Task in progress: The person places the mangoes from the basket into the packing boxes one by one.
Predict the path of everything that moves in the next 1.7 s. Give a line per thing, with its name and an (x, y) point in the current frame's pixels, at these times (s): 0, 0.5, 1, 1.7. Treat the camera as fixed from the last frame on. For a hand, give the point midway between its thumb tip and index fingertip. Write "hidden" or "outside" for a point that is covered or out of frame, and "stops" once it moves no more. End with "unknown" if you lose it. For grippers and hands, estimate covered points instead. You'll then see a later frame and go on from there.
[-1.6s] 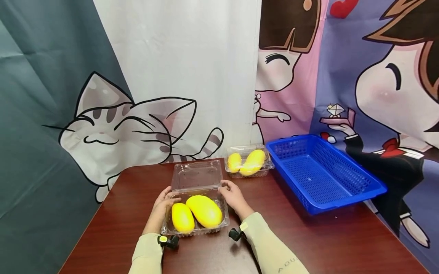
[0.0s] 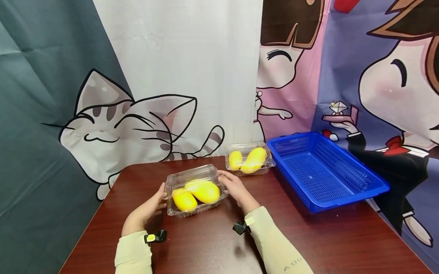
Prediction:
large yellow mango: (204, 191) (202, 187) (201, 182) hidden
small yellow mango: (185, 200) (183, 195) (183, 189) hidden

